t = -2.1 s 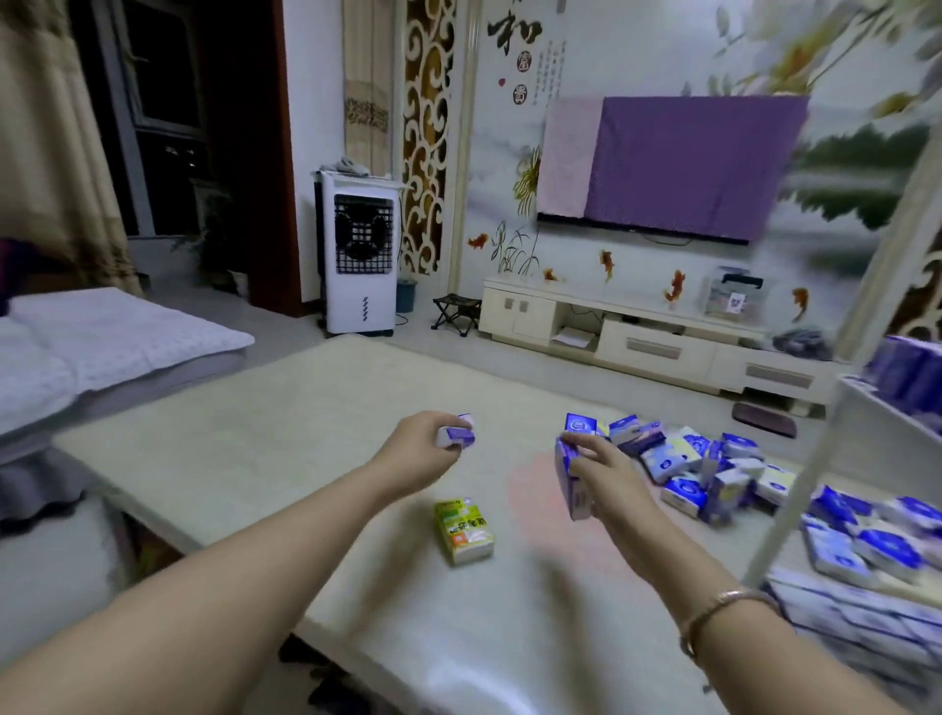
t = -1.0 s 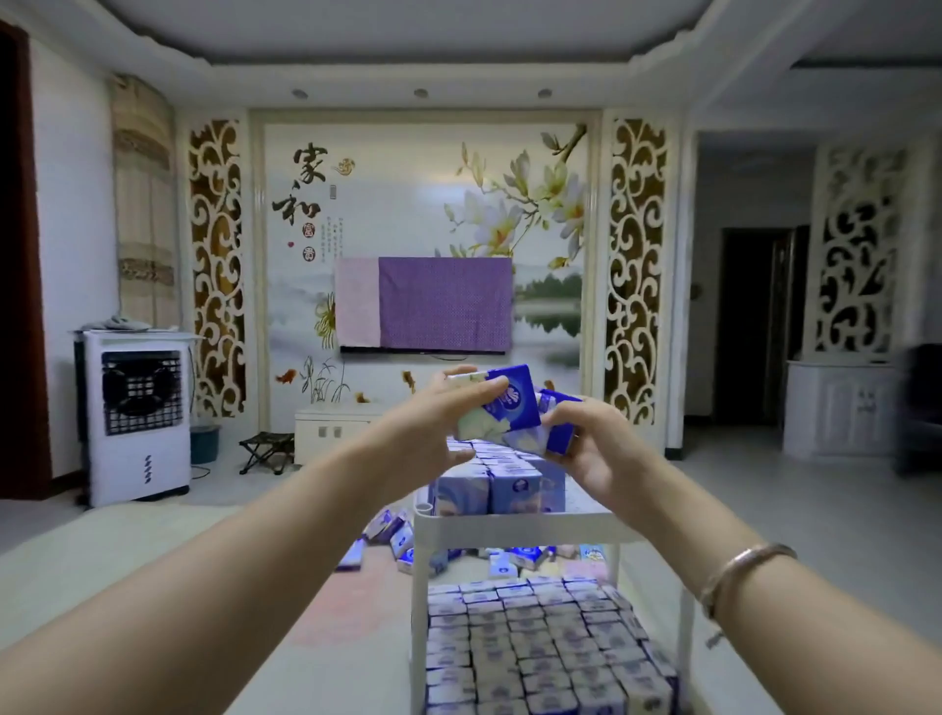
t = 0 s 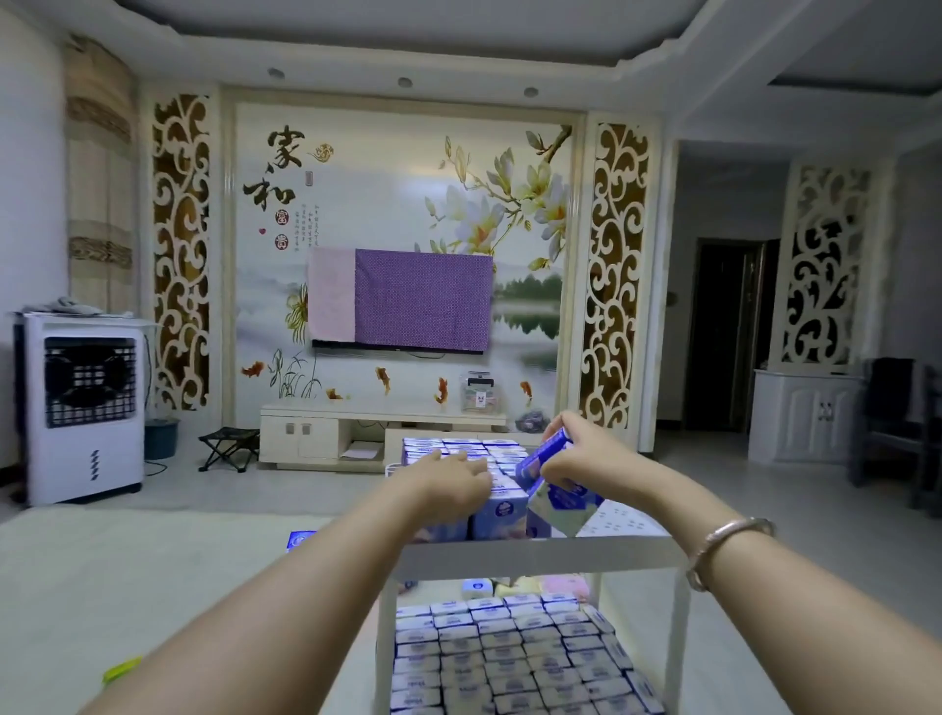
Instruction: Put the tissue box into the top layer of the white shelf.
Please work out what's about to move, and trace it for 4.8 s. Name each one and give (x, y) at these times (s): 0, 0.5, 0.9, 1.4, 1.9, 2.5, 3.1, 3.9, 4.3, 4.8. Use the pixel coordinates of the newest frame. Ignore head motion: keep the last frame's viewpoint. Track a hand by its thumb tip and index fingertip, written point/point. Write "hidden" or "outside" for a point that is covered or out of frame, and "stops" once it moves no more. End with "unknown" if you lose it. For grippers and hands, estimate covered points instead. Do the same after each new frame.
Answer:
blue and pale green tissue pack: (562, 498) (548, 505) stops
bunch of blue tissue packs: (542, 460) (522, 470) hidden hidden hidden hidden hidden hidden hidden hidden
light blue tissue pack: (306, 568) (306, 568) (306, 568) (306, 568) (306, 568) (306, 568) (307, 582) (187, 557) (356, 508) (445, 494)
pale green tissue pack: hidden hidden hidden hidden hidden hidden hidden (214, 587) (432, 531) (509, 504)
left hand: (483, 471)/(483, 462) (475, 467)/(479, 454) (480, 467)/(485, 453) (480, 466)/(483, 470) (322, 446)/(344, 437) (205, 605)/(222, 582) (313, 594)/(316, 562) (228, 576)/(207, 541) (412, 502)/(349, 491) (437, 498)/(457, 440)
right hand: (538, 475)/(541, 446) (522, 507)/(509, 463) (541, 407)/(542, 408) (532, 450)/(524, 486) (348, 432)/(349, 414) (294, 597)/(310, 576) (346, 583)/(367, 568) (239, 552)/(218, 555) (448, 498)/(441, 485) (515, 494)/(490, 473)

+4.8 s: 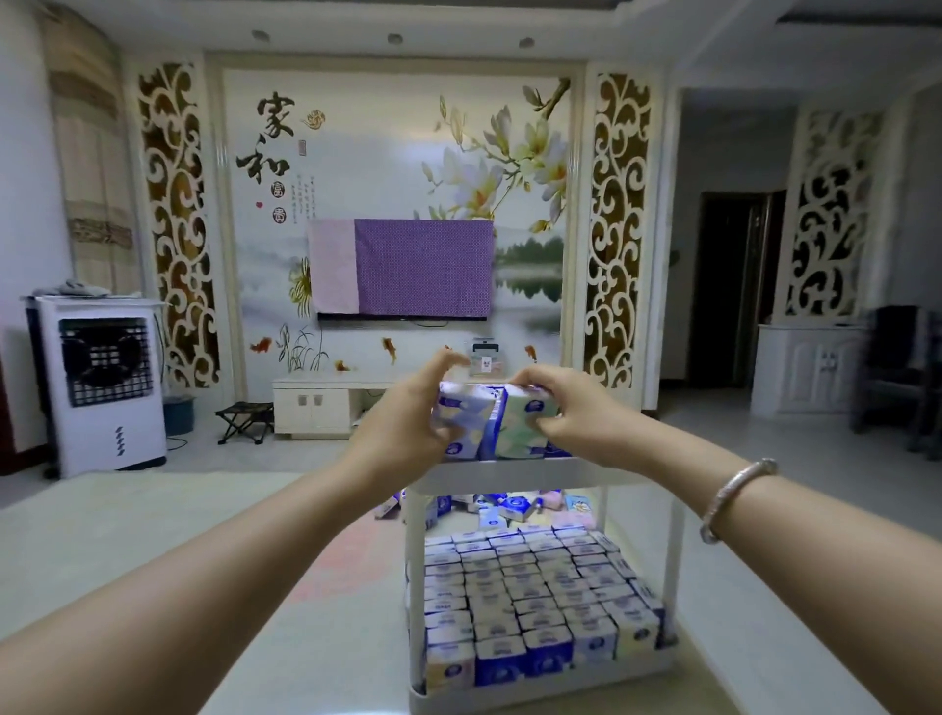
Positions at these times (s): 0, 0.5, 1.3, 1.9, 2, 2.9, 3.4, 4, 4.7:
light blue tissue pack: (465, 417) (457, 437) hidden hidden hidden (462, 442) stops
pale green tissue pack: (523, 422) (505, 434) hidden hidden hidden (511, 438) stops
blue and white tissue pack: (307, 495) (307, 495) (307, 495) (324, 502) (326, 508) (217, 428) (433, 340) (511, 343) (521, 340)
purple and yellow tissue pack: hidden hidden hidden (429, 497) (427, 495) (252, 442) (489, 362) (574, 399) (560, 436)
blue and yellow tissue pack: hidden hidden hidden hidden hidden (236, 443) (457, 393) (525, 387) (528, 392)
left hand: (458, 423)/(473, 371) (454, 430)/(468, 404) (259, 520)/(280, 492) (338, 523)/(336, 513) (333, 522)/(331, 518) (223, 434)/(240, 433) (463, 371)/(468, 351) (516, 364)/(515, 341) (523, 365)/(526, 338)
right hand: (527, 417)/(504, 400) (529, 449)/(484, 386) (336, 533)/(340, 513) (392, 510)/(403, 488) (393, 513)/(401, 495) (257, 437)/(244, 421) (465, 377)/(463, 331) (584, 411)/(570, 385) (546, 372)/(542, 367)

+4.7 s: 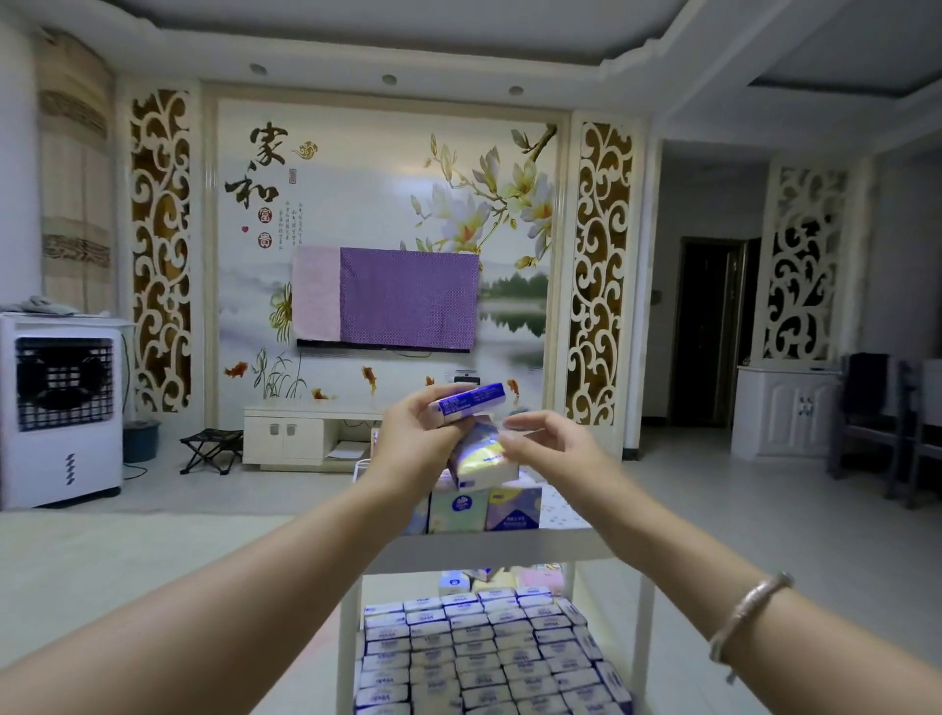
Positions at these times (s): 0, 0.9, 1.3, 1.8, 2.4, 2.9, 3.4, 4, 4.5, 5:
blue and white tissue pack: (469, 400) (546, 388) (539, 419) (520, 454) (510, 449) (510, 449) hidden hidden hidden hidden
blue and yellow tissue pack: (480, 456) (549, 425) (548, 444) hidden hidden hidden hidden hidden hidden hidden
blue and yellow tissue pack: (261, 544) (261, 544) (261, 544) (261, 544) (261, 544) (261, 544) (261, 544) (285, 540) (251, 601) (161, 583)
light blue tissue pack: hidden hidden hidden hidden hidden hidden hidden (331, 557) (287, 594) (164, 575)
left hand: (475, 425)/(480, 394) (534, 416)/(544, 371) (499, 427)/(495, 413) (486, 453)/(484, 438) (488, 456)/(486, 442) (431, 405)/(439, 417) (132, 575)/(166, 548) (288, 556)/(292, 524) (259, 604)/(251, 583) (158, 534)/(179, 539)
right hand: (499, 435)/(497, 426) (540, 407)/(533, 406) (537, 428)/(548, 410) (513, 481)/(518, 472) (515, 478)/(526, 481) (528, 424)/(504, 409) (227, 562)/(224, 543) (318, 567)/(332, 546) (286, 606)/(294, 591) (169, 595)/(172, 579)

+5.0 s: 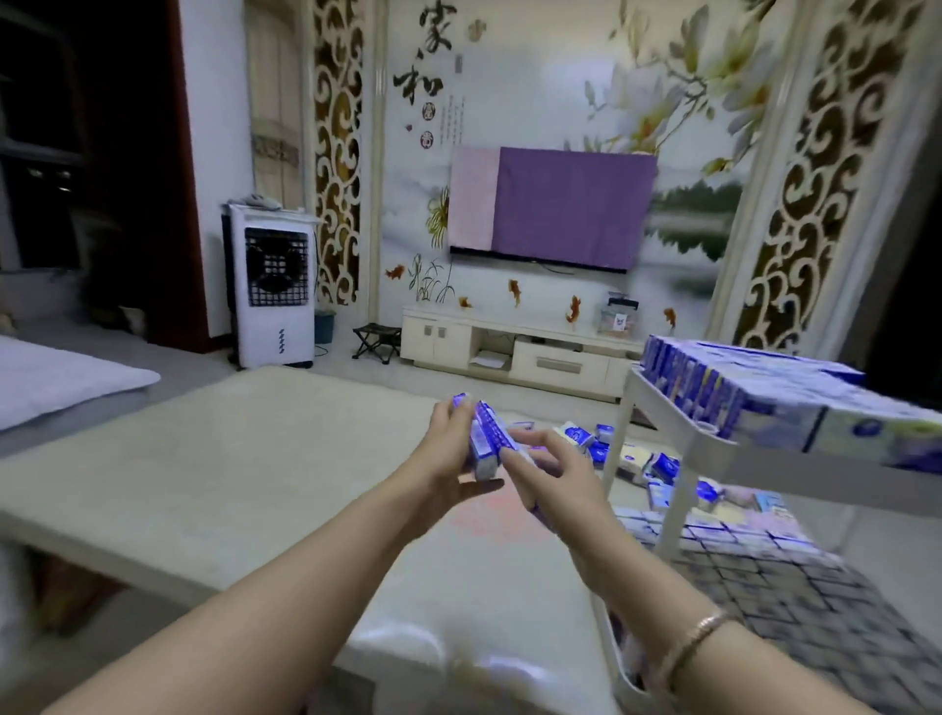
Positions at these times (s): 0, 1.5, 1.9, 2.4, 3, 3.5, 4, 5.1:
blue and yellow tissue pack: (477, 442) outside (912, 385) (867, 410) (905, 404) hidden hidden hidden
light blue tissue pack: (500, 436) outside (934, 368) hidden hidden hidden hidden hidden
blue and lavender tissue pack: (521, 426) (521, 426) (521, 426) (521, 426) (521, 426) (521, 426) (521, 426) (500, 475)
pair of pastel and blue tissue packs: (547, 442) (547, 442) (547, 442) (547, 442) (547, 442) (547, 442) (547, 442) (506, 478)
left hand: (478, 398)/(483, 406) outside/(923, 265) (891, 345)/(868, 316) (796, 372)/(794, 386) (829, 339)/(853, 351) (526, 372)/(550, 371) (453, 467)/(469, 455) (485, 459)/(470, 440)
right hand: (503, 455)/(500, 441) outside (922, 411)/(896, 407) (870, 453)/(854, 457) outside (658, 399)/(618, 379) (512, 462)/(525, 441) (481, 489)/(495, 441)

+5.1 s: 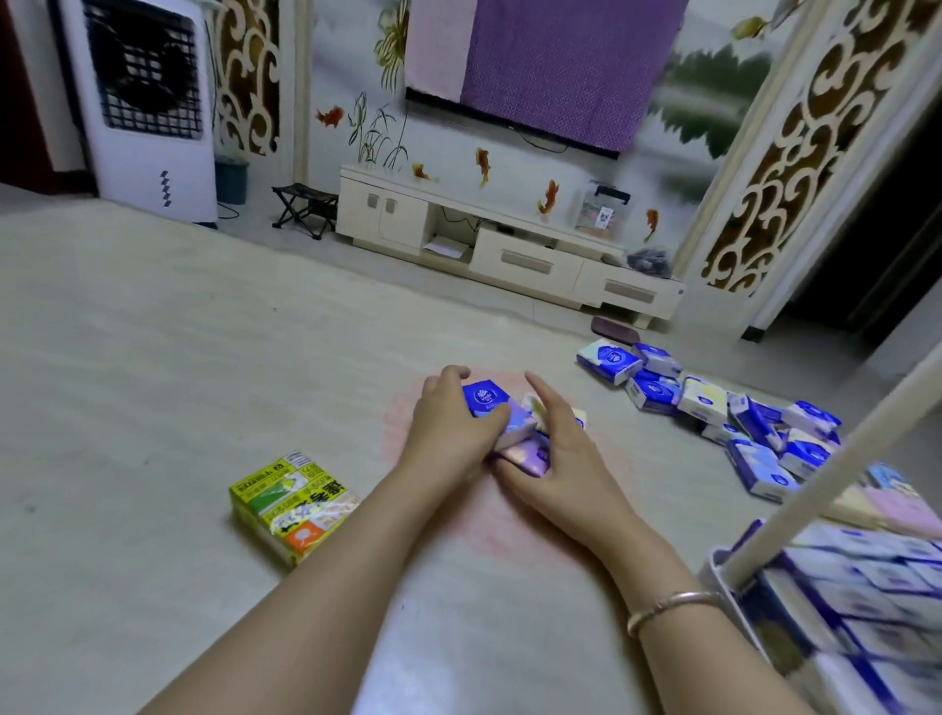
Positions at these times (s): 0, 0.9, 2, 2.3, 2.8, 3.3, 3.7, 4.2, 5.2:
blue and lavender tissue pack: (496, 411) (482, 425) hidden hidden outside outside outside hidden hidden
pair of pastel and blue tissue packs: (539, 439) (539, 461) hidden hidden outside outside outside outside hidden
left hand: (500, 401)/(468, 365) (500, 425)/(453, 380) unknown
right hand: (496, 458)/(523, 373) (500, 498)/(514, 440) unknown

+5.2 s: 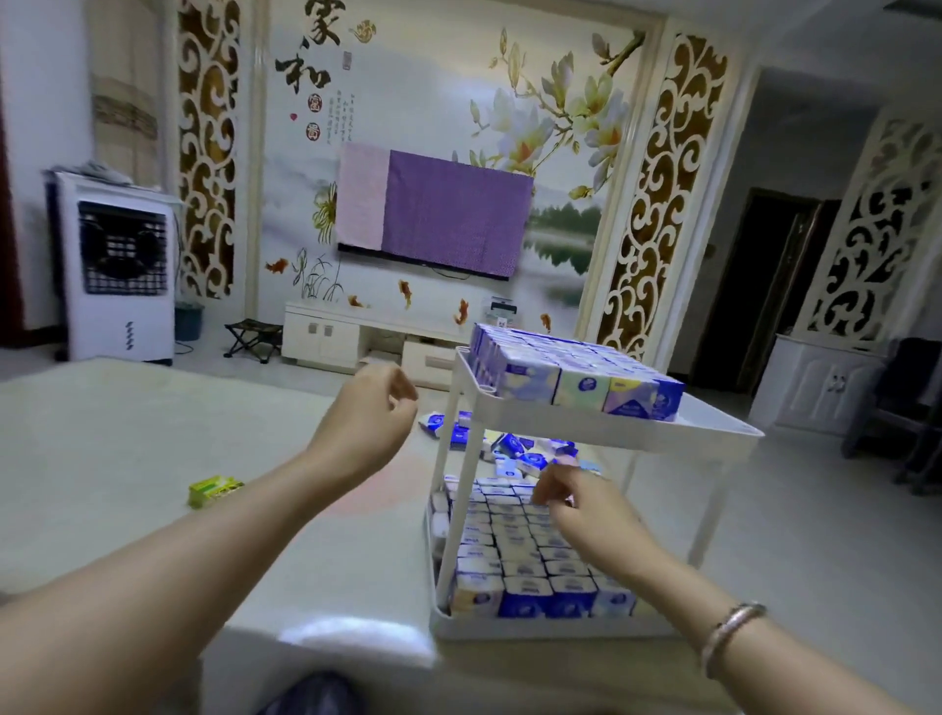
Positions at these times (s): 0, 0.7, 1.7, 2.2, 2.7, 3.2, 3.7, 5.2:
pair of blue and white tissue packs: hidden (478, 436) (472, 479) (406, 457) (417, 461) (537, 383) (620, 377) (612, 392)
blue and cream tissue pack: hidden hidden (501, 479) (487, 449) (520, 496) (603, 401) (697, 360) (683, 394)
left hand: (405, 394)/(418, 395) (422, 448)/(426, 434) (460, 483)/(460, 458) (404, 467)/(398, 450) (419, 499)/(430, 448) (606, 397)/(576, 338) (722, 321)/(651, 335) (641, 395)/(646, 363)
right hand: (559, 502)/(535, 503) (465, 450)/(481, 428) (489, 487)/(503, 466) (483, 462)/(489, 439) (508, 509)/(521, 507) (617, 374)/(572, 393) (665, 378)/(687, 344) (672, 394)/(660, 370)

